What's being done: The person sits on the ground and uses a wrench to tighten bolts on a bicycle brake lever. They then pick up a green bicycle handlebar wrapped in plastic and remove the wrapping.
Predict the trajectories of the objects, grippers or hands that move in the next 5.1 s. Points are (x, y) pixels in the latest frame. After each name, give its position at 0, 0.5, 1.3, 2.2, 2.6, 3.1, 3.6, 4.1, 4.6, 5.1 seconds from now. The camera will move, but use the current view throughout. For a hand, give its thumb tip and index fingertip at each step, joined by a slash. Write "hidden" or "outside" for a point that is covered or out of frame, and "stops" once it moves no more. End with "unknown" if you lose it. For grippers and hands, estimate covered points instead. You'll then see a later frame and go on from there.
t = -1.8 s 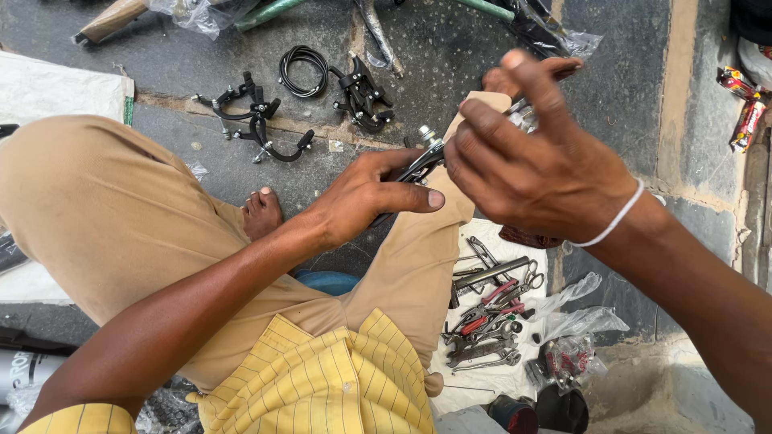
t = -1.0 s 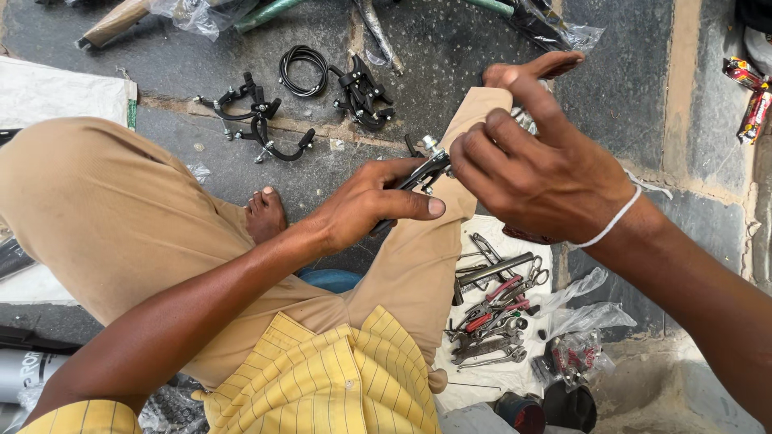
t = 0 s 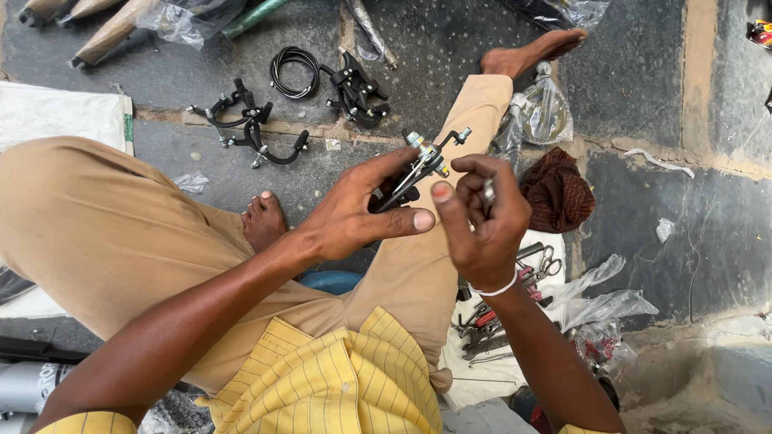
black bicycle brake caliper: (416, 172) (418, 171) (416, 182) (385, 217) (378, 226) (359, 228) (345, 242) (366, 242) (355, 271) (353, 287)
small silver wrench: (487, 190) (453, 179) (432, 210) (400, 203) (385, 200) (372, 236) (414, 240) (378, 255) (372, 266) (378, 277)
left hand: (427, 225)/(417, 149) (423, 219)/(425, 172) (421, 238)/(435, 146) (412, 278)/(386, 182) (354, 230)/(379, 217) (358, 239)/(350, 206) (354, 271)/(351, 210) (372, 255)/(359, 219) (362, 287)/(363, 233) (360, 300)/(358, 278)
right hand: (446, 184)/(459, 173) (459, 178)/(455, 186) (455, 194)/(429, 209) (438, 180)/(417, 175) (383, 241)/(377, 226) (373, 247)/(371, 255) (422, 251)/(416, 252) (375, 269)/(369, 270) (380, 266)/(367, 250) (360, 289)/(362, 268)

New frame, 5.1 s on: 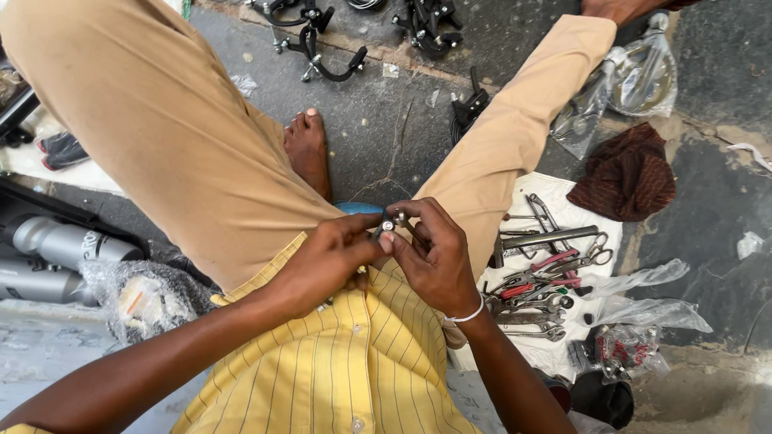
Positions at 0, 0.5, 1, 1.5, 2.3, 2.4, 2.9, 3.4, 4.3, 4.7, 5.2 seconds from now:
black bicycle brake caliper: (380, 231) (362, 262) (361, 258) (363, 253) (367, 254) stops
small silver wrench: (409, 227) (400, 247) (404, 248) (404, 245) (445, 212) (422, 232) (409, 228) (387, 268) (404, 261) (407, 242) (421, 252)
left hand: (385, 246)/(387, 224) (359, 225)/(376, 231) (371, 206)/(387, 238) (369, 210)/(384, 240) (372, 212)/(387, 241) (372, 213)/(389, 241) (374, 212)/(387, 243) (372, 217)/(388, 246) stops
right hand: (387, 235)/(393, 214) (378, 252)/(377, 220) (387, 253)/(385, 234) (377, 254)/(390, 241) (451, 223)/(445, 210) (443, 235)/(425, 226) (402, 243)/(409, 226) (395, 257)/(395, 248) (416, 273)/(417, 272) (434, 241)/(426, 236) (432, 256)/(432, 255)

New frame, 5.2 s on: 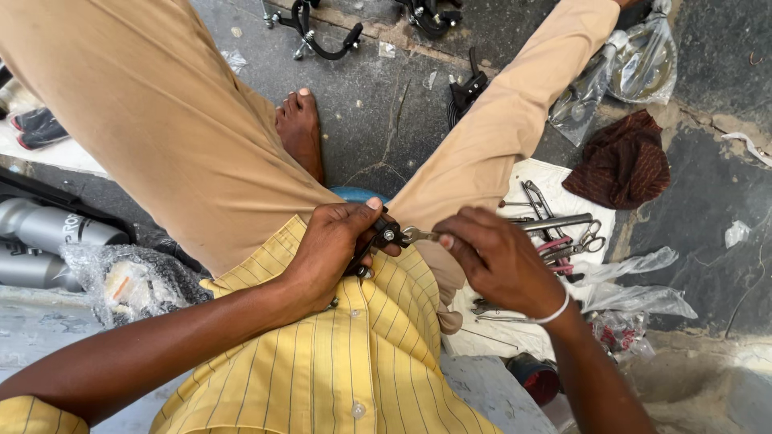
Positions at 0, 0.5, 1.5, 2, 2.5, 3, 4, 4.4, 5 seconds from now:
black bicycle brake caliper: (372, 240) (375, 243) (376, 250) (370, 239) (341, 224) (356, 231) (376, 233) (380, 238) (371, 247)
small silver wrench: (426, 236) (410, 224) (413, 238) (411, 223) (446, 217) (382, 218) (404, 245) (404, 248) (396, 226)
left hand: (376, 203)/(390, 233) (382, 205)/(394, 239) (390, 204)/(399, 245) (369, 203)/(391, 205) (331, 180)/(346, 214) (318, 196)/(331, 171) (379, 185)/(377, 222) (378, 195)/(389, 230) (369, 176)/(386, 222)
right hand: (437, 241)/(436, 240) (428, 218)/(433, 220) (416, 239)/(436, 239) (395, 233)/(420, 229) (428, 225)/(427, 215) (367, 236)/(362, 226) (410, 264)/(406, 280) (410, 260)/(400, 260) (387, 231)/(400, 213)

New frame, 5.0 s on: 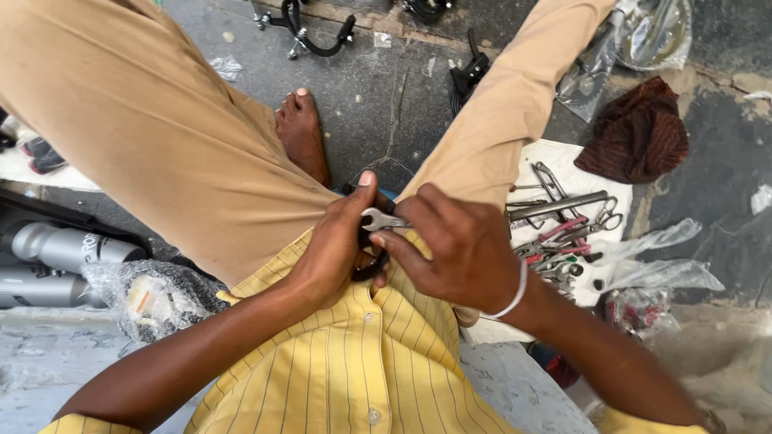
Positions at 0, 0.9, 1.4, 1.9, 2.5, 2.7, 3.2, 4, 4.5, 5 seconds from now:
small silver wrench: (393, 222) (415, 218) (414, 225) (411, 224) (398, 224) (432, 190) (402, 224) (409, 226) (411, 226) (408, 233)
left hand: (364, 174)/(386, 219) (354, 177)/(384, 200) (366, 185)/(405, 205) (363, 187)/(406, 209) (362, 189)/(404, 212) (357, 189)/(399, 212) (366, 193)/(396, 236) (369, 195)/(405, 235) (353, 190)/(395, 218) (360, 198)/(400, 239)
right hand: (385, 228)/(397, 209) (402, 222)/(407, 212) (398, 229)/(403, 219) (401, 230)/(408, 218) (392, 230)/(406, 232) (441, 197)/(438, 208) (432, 219)/(417, 215) (420, 218)/(419, 213) (399, 226)/(418, 221) (413, 242)/(430, 225)

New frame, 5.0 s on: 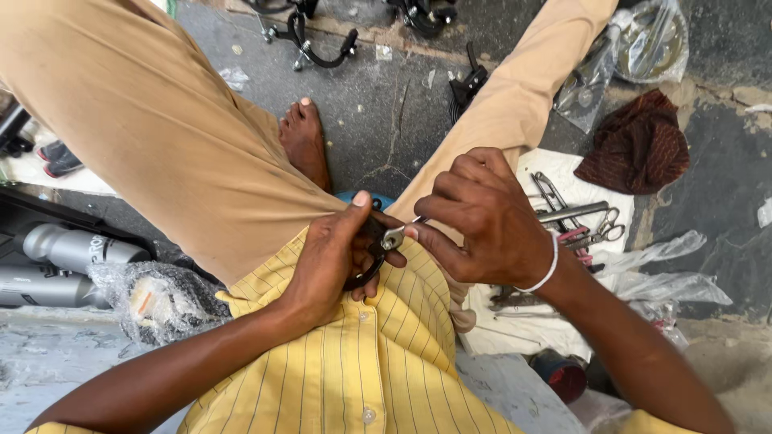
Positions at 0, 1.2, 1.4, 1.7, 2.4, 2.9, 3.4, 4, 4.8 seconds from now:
black bicycle brake caliper: (374, 247) outside outside outside (294, 15) stops
small silver wrench: (405, 229) (534, 93) (545, 103) (545, 101) hidden hidden hidden hidden outside
black bicycle brake caliper: (426, 16) (426, 16) (426, 16) (426, 16) (435, 29) (431, 60) (443, 34) outside (454, 57)
left hand: (358, 194)/(398, 236) (357, 22)/(353, 13) (333, 39)/(326, 33) (363, 37)/(338, 23) (431, 36)/(431, 18) (461, 35)/(447, 38) (467, 19)/(491, 14) outside (461, 76)/(464, 62)
right hand: (411, 237)/(427, 220) (536, 82)/(532, 75) (545, 85)/(540, 88) (546, 79)/(537, 86) (516, 99)/(513, 107) (467, 83)/(465, 87) (509, 22)/(458, 36) (436, 157)/(424, 173) outside

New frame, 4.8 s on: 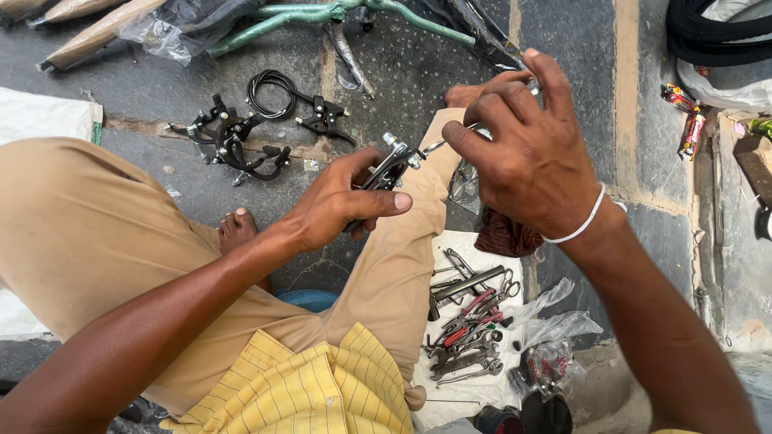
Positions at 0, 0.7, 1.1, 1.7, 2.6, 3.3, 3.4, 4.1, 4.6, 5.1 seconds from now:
small silver wrench: (444, 141) (453, 157) (457, 189) (462, 235) (439, 205) (419, 237) (424, 231) (476, 200) (473, 213) (468, 222)
black bicycle brake caliper: (386, 175) (406, 182) (396, 189) (402, 192) (408, 197) (409, 210) (410, 215) (417, 230) stops
left hand: (404, 199)/(397, 182) (412, 225)/(405, 175) (409, 217)/(402, 208) (411, 227)/(402, 179) (411, 237)/(416, 196) (412, 260)/(422, 183) (414, 265)/(425, 178) (419, 280)/(421, 195) (424, 281)/(420, 204) (425, 275)/(418, 203)
right hand: (483, 131)/(455, 128) (474, 155)/(451, 149) (458, 171)/(449, 157) (433, 204)/(458, 183) (432, 206)/(428, 207) (443, 221)/(421, 239) (444, 222)/(421, 234) (457, 197)/(463, 184) (457, 204)/(460, 198) (460, 217)/(462, 205)

